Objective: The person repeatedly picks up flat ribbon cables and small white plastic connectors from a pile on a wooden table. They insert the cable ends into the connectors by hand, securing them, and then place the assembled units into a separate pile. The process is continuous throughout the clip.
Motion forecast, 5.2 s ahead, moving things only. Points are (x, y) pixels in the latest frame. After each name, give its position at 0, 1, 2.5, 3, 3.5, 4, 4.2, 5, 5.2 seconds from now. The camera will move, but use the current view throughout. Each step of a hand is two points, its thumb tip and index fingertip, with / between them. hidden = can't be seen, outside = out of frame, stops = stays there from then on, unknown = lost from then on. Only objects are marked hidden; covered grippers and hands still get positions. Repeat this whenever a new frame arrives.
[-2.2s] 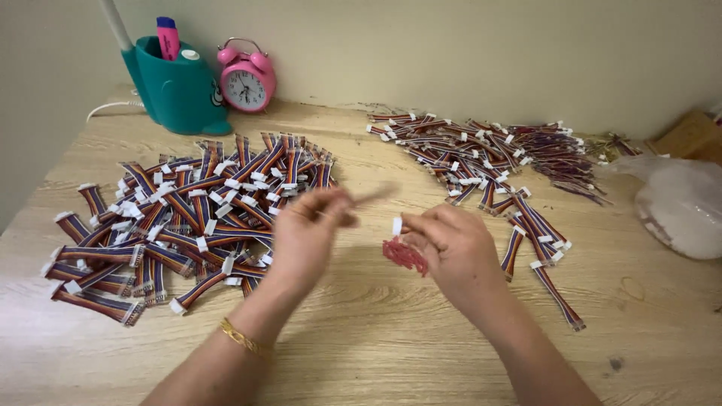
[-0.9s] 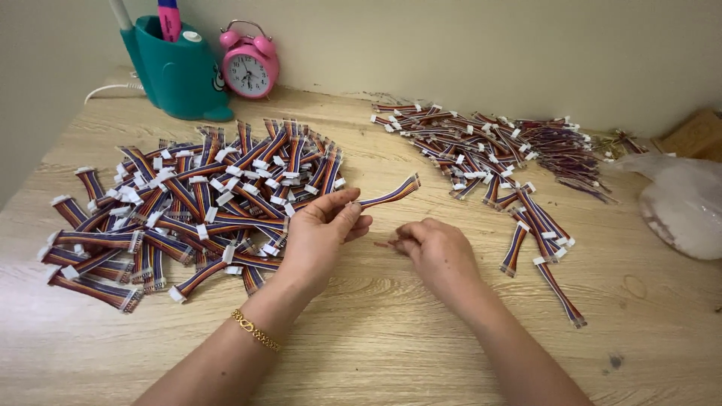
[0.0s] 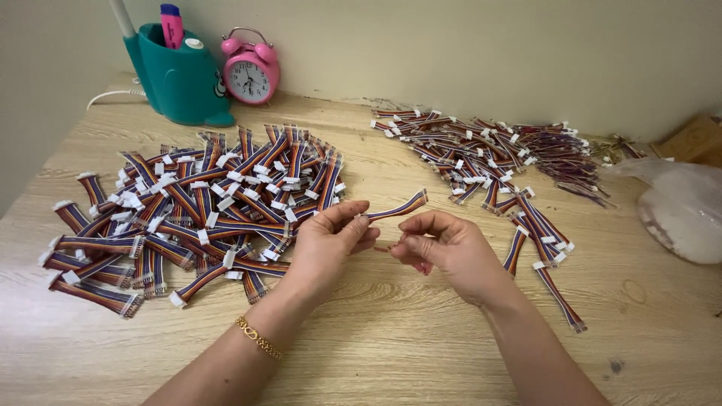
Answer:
multicolored ribbon cable with white connector: (396, 210) (400, 215) (411, 237) (409, 240) (409, 237) (405, 229) (404, 222) (402, 241) (402, 245)
multicolored ribbon cable with white connector: (514, 251) (514, 251) (514, 251) (514, 251) (514, 251) (514, 251) (515, 253) (430, 246) (429, 250)
left hand: (366, 220)/(368, 204) (371, 223)/(372, 208) (387, 235)/(386, 217) (388, 241)/(385, 219) (392, 241)/(386, 213) (374, 233)/(371, 212) (375, 227)/(373, 213) (386, 237)/(390, 225) (390, 241)/(394, 230)
right hand: (403, 240)/(403, 230) (408, 233)/(403, 223) (397, 250)/(393, 232) (397, 247)/(388, 230) (399, 243)/(389, 227) (493, 220)/(514, 227) (494, 239)/(521, 256) (414, 245)/(423, 261) (414, 249)/(429, 260)

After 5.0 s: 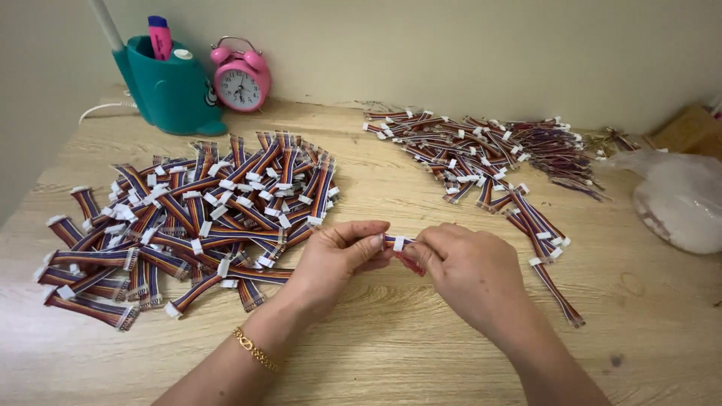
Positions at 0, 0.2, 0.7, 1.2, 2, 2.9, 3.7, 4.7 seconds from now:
multicolored ribbon cable with white connector: (397, 242) (398, 246) (405, 248) (402, 251) (413, 251) (411, 246) (405, 240) (382, 246)
multicolored ribbon cable with white connector: (422, 247) (422, 250) hidden hidden hidden hidden (458, 237) (410, 246)
left hand: (381, 239)/(385, 226) (385, 243)/(389, 231) (389, 247)/(395, 234) (389, 248)/(393, 236) (390, 250)/(394, 239) (384, 242)/(389, 233) (367, 230)/(374, 216) (387, 235)/(392, 217)
right hand: (408, 246)/(418, 261) (409, 250)/(425, 260) (405, 249)/(421, 268) (400, 250)/(415, 269) (406, 252)/(424, 269) (404, 245)/(418, 262) (426, 240)/(435, 238) (401, 252)/(391, 237)

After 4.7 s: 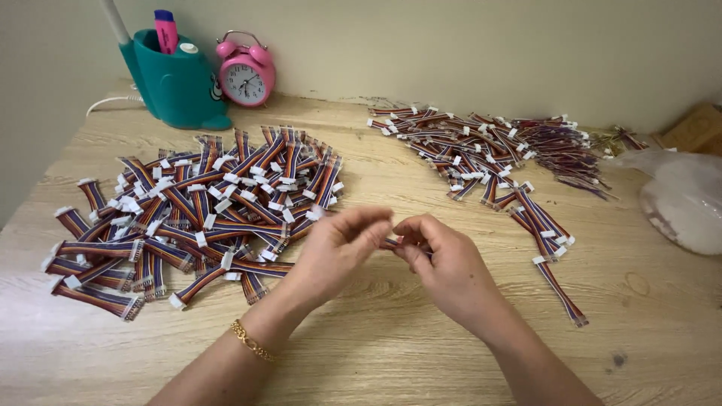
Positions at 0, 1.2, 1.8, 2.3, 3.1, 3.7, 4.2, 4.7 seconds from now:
multicolored ribbon cable with white connector: (384, 239) (362, 214) stops
multicolored ribbon cable with white connector: (412, 240) (381, 202) (396, 205) (401, 232) (415, 240) (411, 238) stops
left hand: (389, 230)/(394, 212) (343, 204)/(346, 192) (362, 214)/(367, 197) (378, 227)/(375, 208) (387, 236)/(382, 215) (386, 236)/(382, 212) (389, 238)/(382, 215) (399, 244)/(393, 218)
right hand: (403, 248)/(393, 232) (379, 266)/(384, 254) (398, 248)/(395, 244) (401, 237)/(406, 229) (395, 246)/(400, 211) (395, 245)/(394, 215) (397, 246)/(392, 218) (398, 245)/(396, 213)

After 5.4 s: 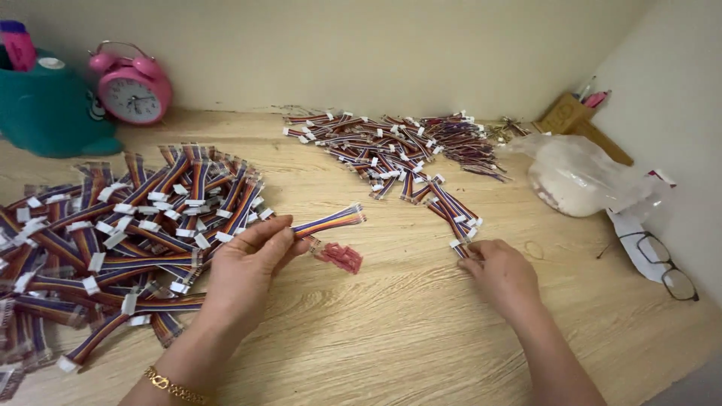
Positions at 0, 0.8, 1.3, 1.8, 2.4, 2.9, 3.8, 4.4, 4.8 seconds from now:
multicolored ribbon cable with white connector: (327, 222) (330, 240) (333, 246) (320, 242) (327, 244) (253, 197) (246, 204) stops
multicolored ribbon cable with white connector: (467, 259) (343, 241) (346, 249) (349, 242) (343, 248) (327, 236) (308, 183) (315, 201) (322, 209)
left hand: (291, 233)/(289, 216) (311, 242)/(315, 227) (318, 253)/(317, 237) (304, 245)/(305, 223) (311, 248)/(313, 234) (286, 229)/(277, 204) (276, 191)/(276, 176) (284, 204)/(284, 192) (291, 210)/(291, 198)
right hand: (462, 263)/(470, 250) (330, 240)/(349, 245) (333, 242)/(345, 258) (332, 239)/(349, 249) (326, 245)/(344, 259) (329, 236)/(322, 224) (265, 279)/(265, 253) (335, 251)/(334, 241) (323, 267)/(323, 262)

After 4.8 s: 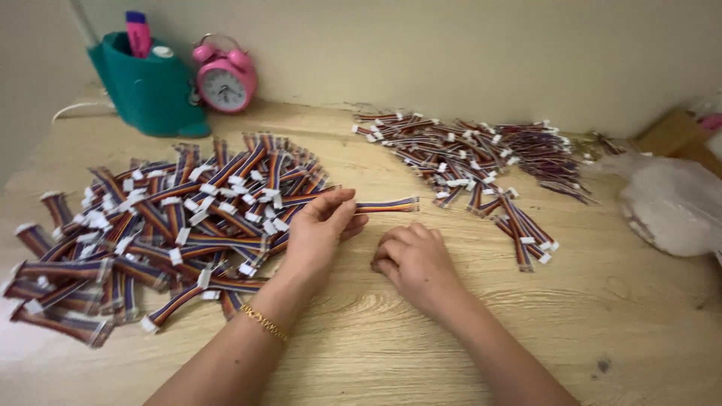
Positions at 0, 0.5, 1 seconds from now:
multicolored ribbon cable with white connector: (385, 206) (387, 215) (397, 230)
left hand: (352, 204)/(353, 192) (360, 217)/(362, 206) (373, 226)/(375, 212)
right hand: (376, 265)/(376, 259) (397, 236)/(386, 221) (411, 226)/(398, 209)

